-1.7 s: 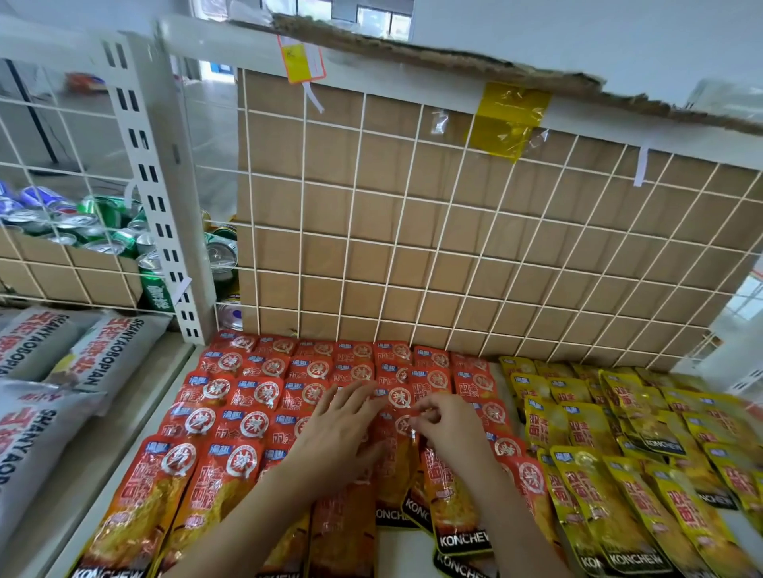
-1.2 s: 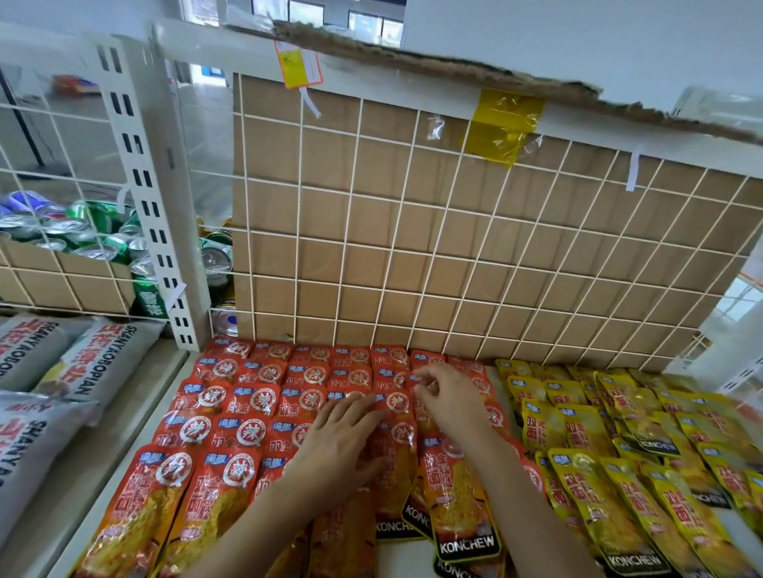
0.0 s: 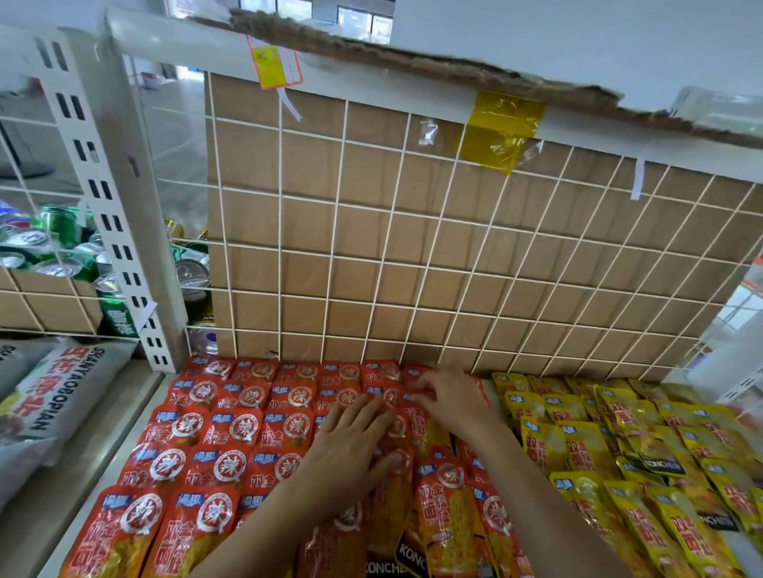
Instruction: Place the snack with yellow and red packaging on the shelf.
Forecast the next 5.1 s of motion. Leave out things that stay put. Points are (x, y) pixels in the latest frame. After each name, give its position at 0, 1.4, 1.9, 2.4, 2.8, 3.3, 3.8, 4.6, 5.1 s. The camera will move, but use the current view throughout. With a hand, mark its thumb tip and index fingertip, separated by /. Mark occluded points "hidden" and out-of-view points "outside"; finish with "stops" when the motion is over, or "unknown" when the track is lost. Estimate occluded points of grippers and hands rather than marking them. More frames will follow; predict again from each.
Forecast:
red and yellow snack packet: (448, 524) (448, 524) (448, 524) (448, 524) (448, 524) (448, 524) (455, 530) (449, 527) (402, 572)
red and yellow snack packet: (391, 507) (391, 507) (391, 507) (390, 510) (390, 502) (394, 506) (395, 505) (392, 469) (392, 469)
left hand: (403, 455)/(399, 395) (420, 469)/(412, 419) (417, 467)/(411, 413) (375, 495)/(378, 457) (387, 528)/(398, 490) (404, 545)/(409, 484) (403, 546)/(406, 499) (395, 502)/(401, 441) (396, 523)/(407, 488)
right hand: (408, 392)/(414, 384) (397, 382)/(395, 382) (400, 378)/(400, 373) (390, 450)/(404, 444) (400, 436)/(405, 437) (401, 440)/(402, 441) (430, 481)/(449, 442) (464, 463)/(470, 459) (447, 481)/(443, 482)

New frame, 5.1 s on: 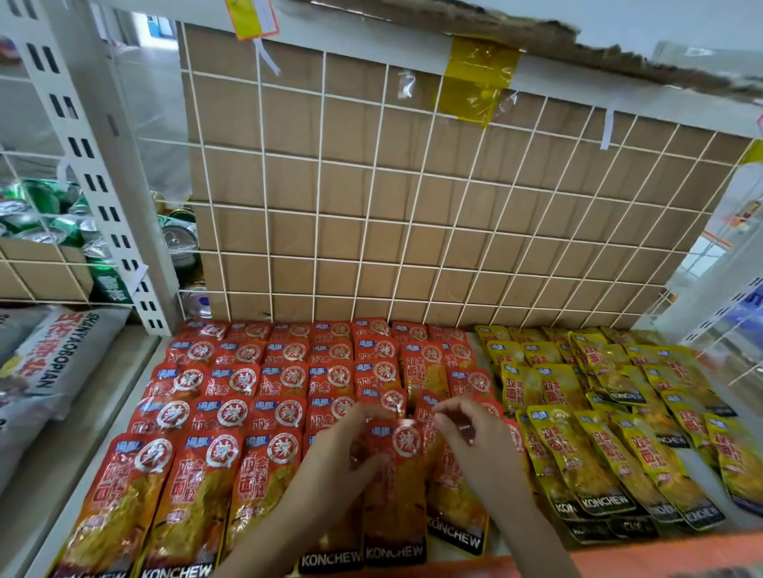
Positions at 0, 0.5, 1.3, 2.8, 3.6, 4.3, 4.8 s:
left hand: (388, 451)/(397, 418) (392, 460)/(377, 420) (416, 554)/(405, 466) (423, 543)/(422, 477) (415, 545)/(403, 463) (416, 530)/(402, 453) (420, 494)/(400, 434)
right hand: (433, 414)/(430, 414) (428, 432)/(422, 425) (384, 418)/(371, 378) (389, 396)/(386, 388) (391, 398)/(386, 392) (390, 391)/(390, 387) (370, 382)/(367, 348)

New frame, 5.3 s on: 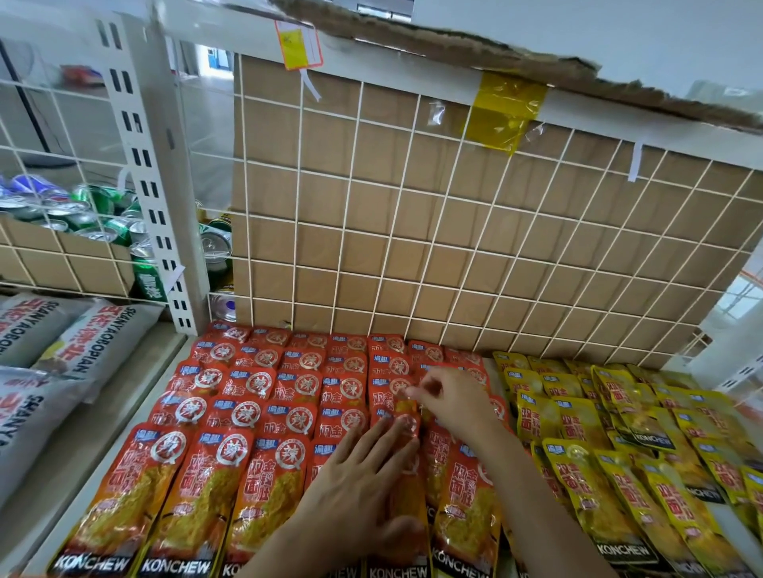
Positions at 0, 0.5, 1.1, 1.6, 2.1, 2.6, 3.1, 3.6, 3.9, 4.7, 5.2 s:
left hand: (425, 519)/(408, 450) (425, 517)/(411, 438) (424, 520)/(407, 443) (381, 387)/(386, 349) (392, 383)/(397, 364) (395, 384)/(399, 365) (397, 387)/(401, 368) (401, 403)/(405, 386) (401, 418)/(404, 398) (426, 422)/(422, 377) (448, 443)/(449, 399)
right hand: (401, 386)/(416, 389) (397, 387)/(400, 381) (386, 402)/(388, 377) (405, 395)/(411, 391) (399, 407)/(422, 426) (400, 405)/(416, 420) (400, 404)/(417, 418) (406, 404)/(419, 411) (399, 437)/(411, 440) (438, 412)/(447, 419) (467, 453)/(479, 441)

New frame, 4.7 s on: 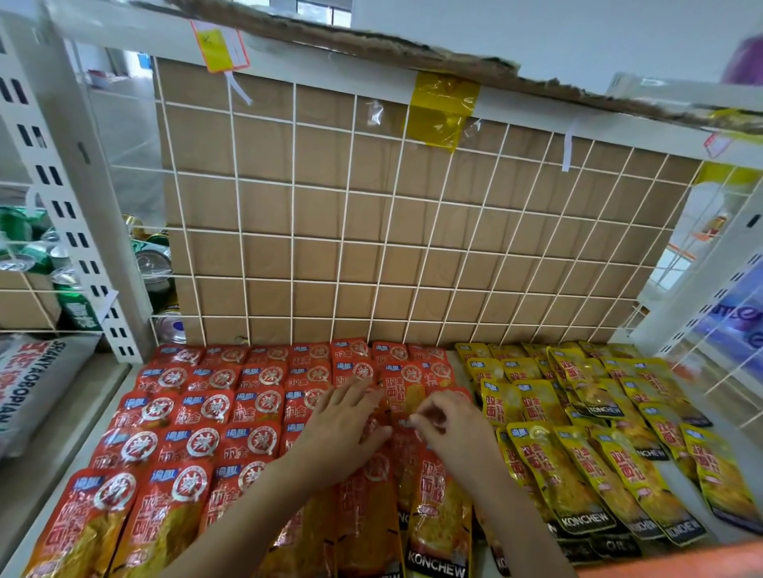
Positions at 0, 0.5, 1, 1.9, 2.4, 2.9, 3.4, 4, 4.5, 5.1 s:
red and yellow snack packet: (440, 510) (436, 508) (480, 490) stops
red and yellow snack packet: (407, 467) (407, 470) (436, 473) stops
red and yellow snack packet: (403, 389) (403, 389) (403, 389) (407, 374) (406, 371) (402, 377) (397, 369) stops
red and yellow snack packet: hidden hidden (411, 476) (410, 435) (412, 425) (415, 429) (413, 416) (417, 410) (421, 408) (427, 403)
left hand: (393, 425)/(387, 378) (416, 443)/(415, 397) (420, 433)/(417, 393) (396, 378)/(404, 372) (396, 360)/(405, 354) (398, 363)/(402, 359) (391, 356)/(396, 353) (379, 346)/(390, 349) (385, 356)/(393, 353) (372, 355)/(384, 341)
right hand: (405, 412)/(415, 418) (437, 449)/(448, 435) (477, 424)/(485, 428) (454, 401)/(451, 388) (420, 385)/(428, 380) (422, 391)/(427, 387) (417, 375)/(419, 377) stops

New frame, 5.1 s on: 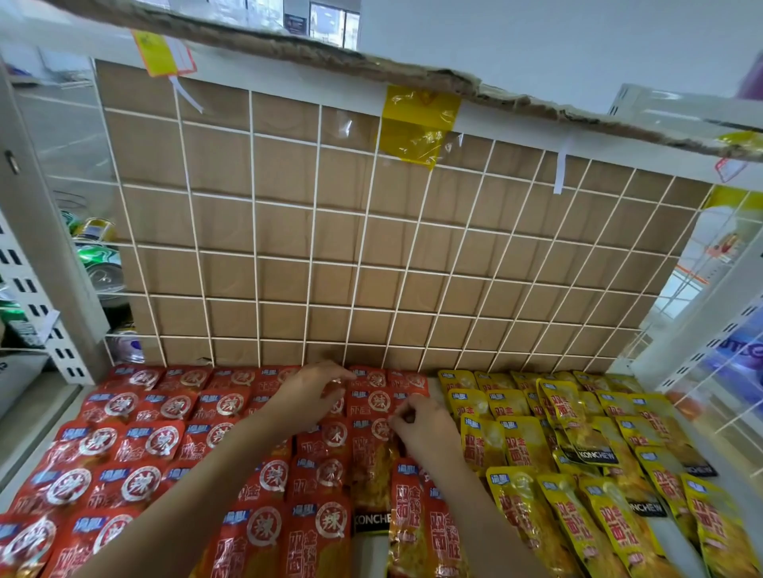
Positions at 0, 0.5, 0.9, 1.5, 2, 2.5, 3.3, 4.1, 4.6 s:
red and yellow snack packet: (446, 532) (446, 532) (461, 556) (460, 550) (403, 544) (387, 567) (386, 566) (386, 567) (390, 576)
red and yellow snack packet: (408, 516) (408, 516) (408, 528) (402, 520) (371, 488) (380, 474) (377, 480) stops
red and yellow snack packet: (372, 471) (369, 524) (369, 524) (369, 524) (369, 524) (369, 524) (377, 453) (381, 443) (376, 440)
left hand: (343, 383)/(357, 368) (363, 410)/(377, 394) (414, 472)/(418, 437) (402, 456)/(406, 449) (366, 438)/(376, 435) (367, 443)/(376, 435) (367, 419)/(377, 405) (372, 452)/(381, 446) (336, 439)/(349, 424)
right hand: (388, 409)/(394, 413) (423, 408)/(426, 403) (442, 488)/(463, 457) (463, 486)/(475, 492) (415, 479)/(424, 487) (382, 490)/(392, 478) (385, 489)/(389, 478) (386, 491)/(394, 489) (398, 470)/(402, 465)

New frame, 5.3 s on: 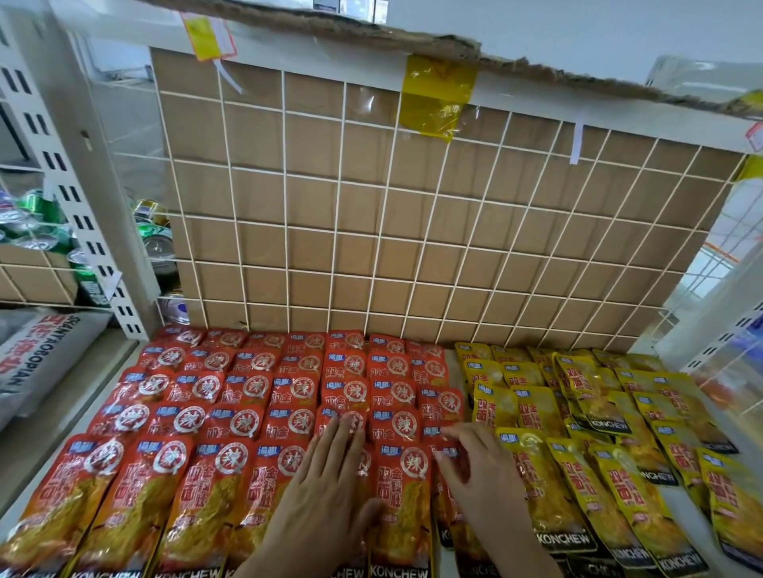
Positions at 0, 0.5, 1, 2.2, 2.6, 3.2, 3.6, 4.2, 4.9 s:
left hand: (379, 486)/(349, 420) (371, 478)/(348, 425) (368, 482)/(349, 426) (363, 495)/(344, 445) (362, 493)/(338, 444) (372, 471)/(352, 429) (392, 482)/(367, 430) (429, 511)/(400, 442) (422, 392)/(423, 353)
right hand: (433, 448)/(438, 436) (428, 447)/(432, 436) (404, 443)/(405, 432) (353, 404)/(353, 401) (353, 401)/(353, 397) (386, 442)/(404, 445) (389, 431)/(400, 439) (453, 441)/(464, 421) (459, 397)/(466, 392)

